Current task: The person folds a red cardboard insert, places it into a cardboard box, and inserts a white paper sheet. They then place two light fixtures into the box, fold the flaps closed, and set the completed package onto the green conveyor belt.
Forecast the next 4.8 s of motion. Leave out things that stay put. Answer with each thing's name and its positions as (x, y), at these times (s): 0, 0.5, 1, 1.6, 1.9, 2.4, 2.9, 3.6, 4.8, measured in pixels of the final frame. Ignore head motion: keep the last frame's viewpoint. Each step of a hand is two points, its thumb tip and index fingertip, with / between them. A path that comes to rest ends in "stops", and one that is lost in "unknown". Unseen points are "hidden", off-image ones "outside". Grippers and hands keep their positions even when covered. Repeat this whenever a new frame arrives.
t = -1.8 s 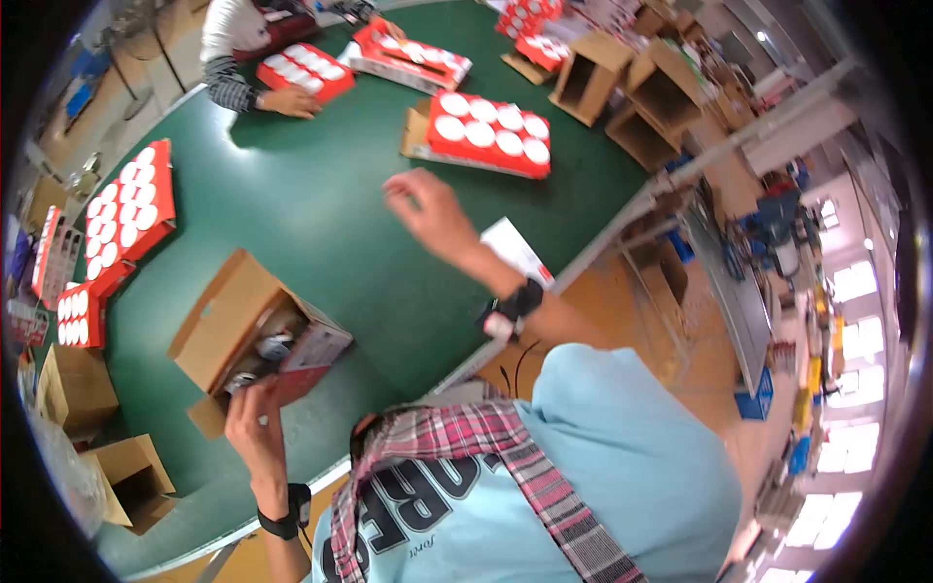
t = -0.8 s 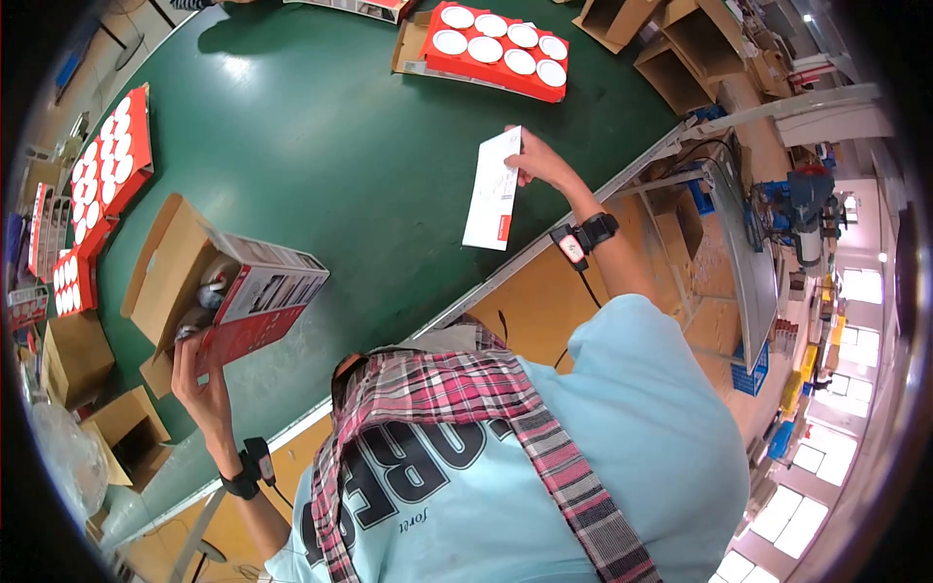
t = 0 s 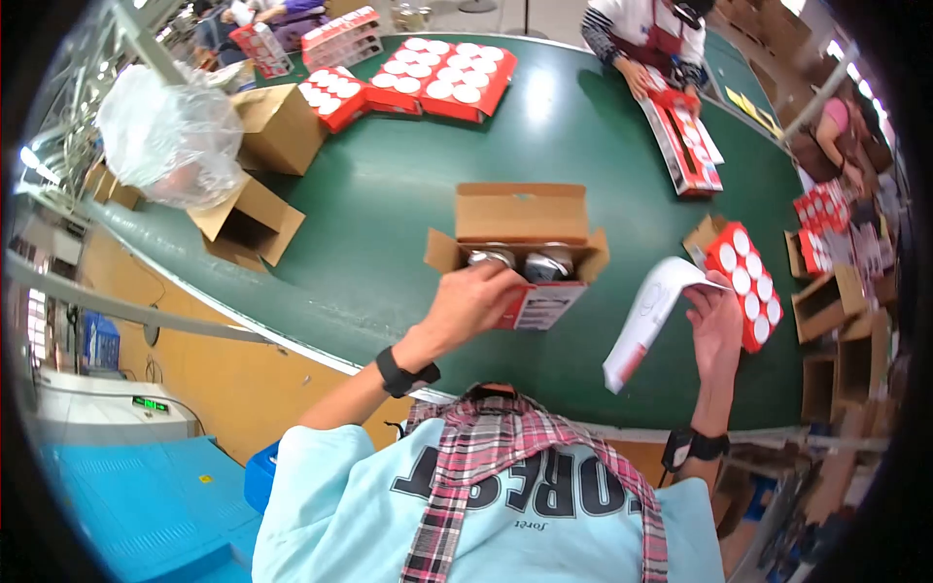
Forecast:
red Xanlite product box: (522, 270) (519, 278) (521, 294) (522, 301) (522, 290) (518, 271) (527, 269) (528, 263) (522, 257)
white paper sheet: (652, 310) (633, 228) (571, 236) (555, 253) (503, 267) (497, 264) (540, 277) hidden hidden
left hand: (512, 294)/(521, 284) (509, 295)/(518, 287) (500, 292)/(515, 281) (497, 293)/(509, 280) (499, 289)/(510, 278) (498, 288)/(509, 276) (495, 304)/(471, 249) (492, 298)/(481, 282) (502, 215)/(485, 186)
right hand: (720, 300)/(711, 275) (701, 195)/(713, 176) (634, 196)/(638, 179) (575, 208)/(574, 197) (519, 264)/(509, 245) (542, 279)/(532, 271) (568, 323)/(585, 259) (572, 298)/(577, 266) (574, 243)/(564, 222)

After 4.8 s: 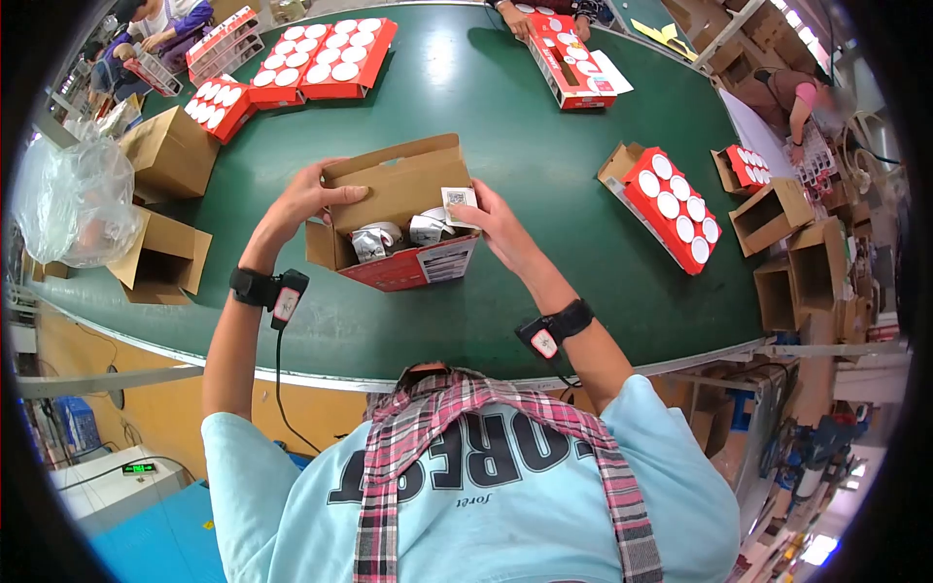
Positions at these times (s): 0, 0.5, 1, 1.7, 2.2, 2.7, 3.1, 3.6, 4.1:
red Xanlite product box: (404, 230) (398, 226) (392, 228) (389, 235) (397, 244) (435, 232) (429, 227) (424, 228) (415, 220)
left hand: (369, 193)/(355, 165) (349, 228)/(344, 201) (337, 208)/(338, 209) (356, 240)/(363, 219) (365, 276)/(372, 250) (405, 271)/(414, 250) (401, 267)/(408, 246) (397, 263)/(403, 239) (390, 251)/(396, 224)
right hand: (454, 204)/(445, 183) (440, 197)/(437, 174) (436, 213)/(433, 199) (424, 226)/(416, 211) (440, 263)/(424, 247) (441, 230)/(438, 263) (443, 229)/(440, 264) (439, 249)/(450, 238) (434, 238)/(436, 222)

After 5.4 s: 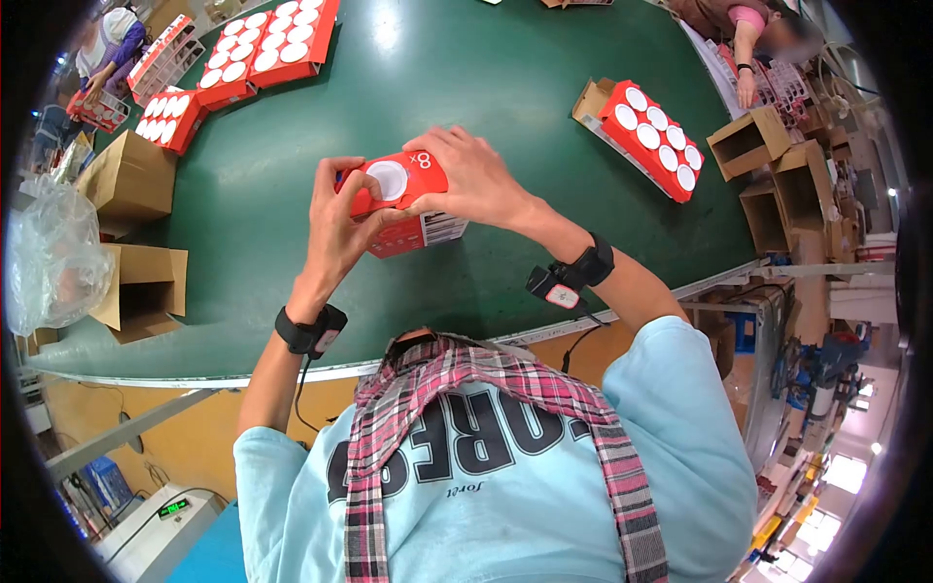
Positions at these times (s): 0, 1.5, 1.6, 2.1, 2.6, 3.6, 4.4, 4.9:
red Xanlite product box: (408, 197) (402, 195) (409, 196) (468, 167) (485, 193) (484, 165) (496, 163) (496, 163)
brown cardboard carton: (143, 289) (143, 289) (143, 289) (143, 289) (143, 289) (143, 289) (225, 295) (563, 30)
left hand: (397, 210)/(370, 192) (399, 201)/(393, 179) (394, 199)/(388, 175) (344, 209)/(328, 180) (381, 263)/(381, 247) (269, 299)/(254, 299) (311, 367)/(290, 338) (455, 370)/(462, 347)
right hand: (414, 207)/(415, 150) (415, 198)/(414, 144) (409, 197)/(406, 141) (524, 145)/(549, 119) (539, 230)/(527, 234) (498, 239)/(488, 206) (274, 266)/(271, 265) (734, 85)/(708, 68)

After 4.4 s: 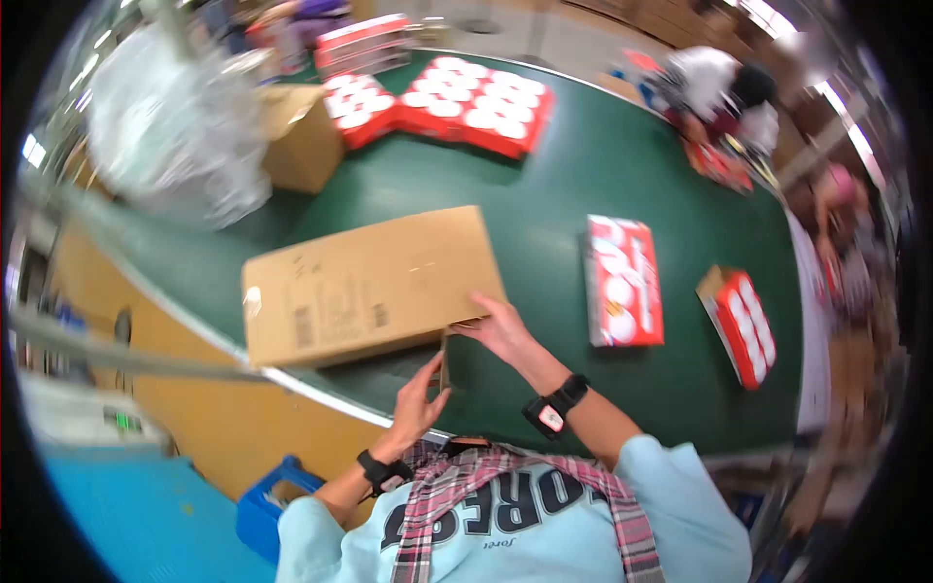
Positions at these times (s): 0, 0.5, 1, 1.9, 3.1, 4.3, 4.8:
brown cardboard carton: (372, 287) (711, 196) (781, 235) (781, 235) (781, 235) hidden hidden
brown cardboard carton: (299, 136) (299, 136) (299, 136) (293, 126) (613, 236) (808, 374) (808, 374)
left hand: (448, 392)/(443, 357) (578, 435)/(590, 417) (584, 396)/(588, 382) (263, 158)/(257, 170) (580, 400)/(569, 348) (638, 336)/(637, 329) (561, 124)/(559, 118)
right hand: (472, 289)/(455, 286) (815, 269)/(802, 255) (780, 260)/(773, 256) (397, 125)/(397, 128) (672, 387)/(683, 360) (769, 435)/(768, 430) (874, 326)/(871, 328)

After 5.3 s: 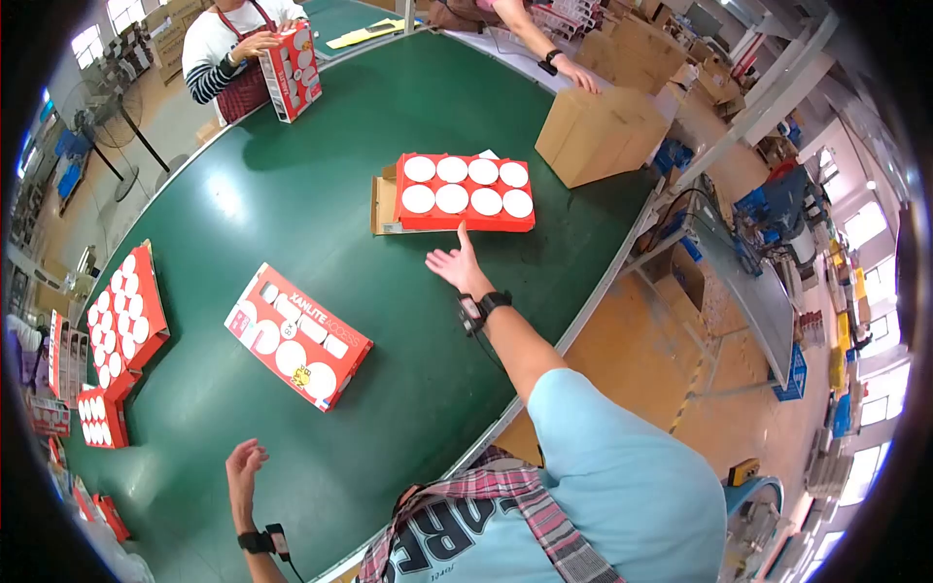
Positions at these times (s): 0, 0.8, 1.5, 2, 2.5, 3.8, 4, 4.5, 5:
red Xanlite product box: (299, 335) (293, 339) (332, 320) (527, 195) (506, 98) stops
red tray of lights on a flat box: (462, 194) (450, 111) (416, 103) stops
left hand: (256, 449)/(255, 438) (303, 384)/(295, 388) (319, 354)/(310, 349) (329, 362)/(329, 357) (321, 362)/(322, 360) (147, 475)/(150, 471) (140, 479)/(145, 477) (127, 449)/(135, 450) (119, 412)/(120, 410)
right hand: (463, 220)/(450, 248) (412, 147)/(417, 137) (360, 320)/(369, 310) (550, 194)/(541, 195) (489, 198)/(497, 191) (311, 423)/(309, 422) (294, 438)/(292, 436) (225, 435)/(226, 433) (135, 336)/(138, 336)

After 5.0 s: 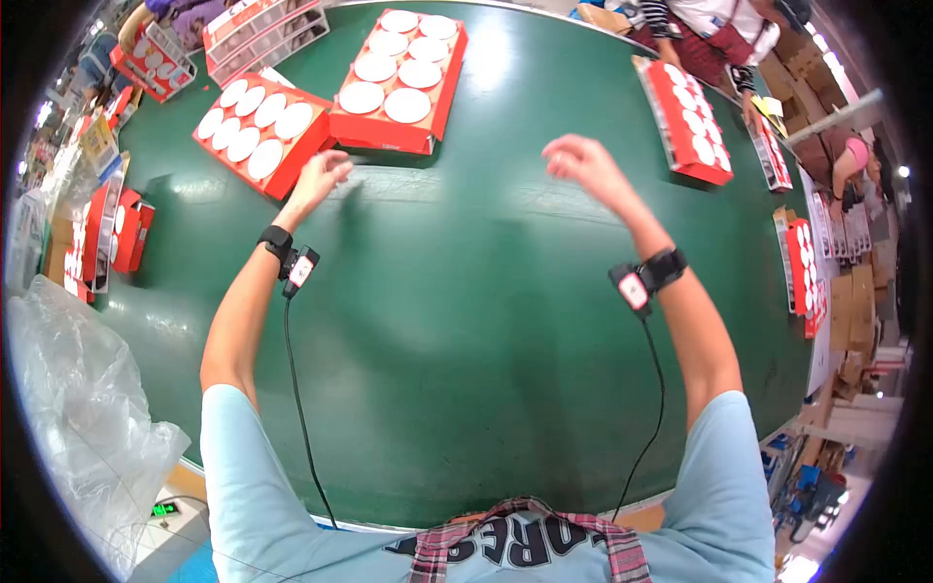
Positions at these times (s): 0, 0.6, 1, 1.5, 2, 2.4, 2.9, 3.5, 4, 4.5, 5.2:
red tray of eight lights: (262, 133) (265, 135) (270, 134) (266, 135) (272, 139) (295, 143) (347, 170) (342, 350) (342, 351) (327, 342) (258, 307)
red tray of lights on a flat box: (399, 80) (392, 81) (387, 83) (381, 75) (381, 75) (391, 82) (385, 78) (405, 86) stops
flat red Xanlite product box: (277, 79) (273, 78) (266, 82) (261, 80) (260, 82) (280, 82) (331, 115) (400, 363) (355, 410) stops
left hand: (347, 162)/(345, 156) (251, 170)/(249, 162) (262, 174)/(256, 168) (242, 164)/(256, 163) (232, 164)/(247, 160) (242, 176)/(261, 167) (284, 224)/(306, 209) (284, 341)/(293, 321) (250, 391)/(272, 391) (231, 354)/(251, 350) (182, 285)/(201, 291)
right hand: (554, 157)/(545, 156) (413, 102)/(439, 87) (414, 108)/(439, 93) (434, 97)/(466, 73) (269, 80)/(301, 84) (298, 96)/(332, 109) (356, 143)/(389, 150) (347, 436)/(365, 421) (407, 360)/(420, 347) (384, 378)/(406, 365) (277, 368)/(277, 364)

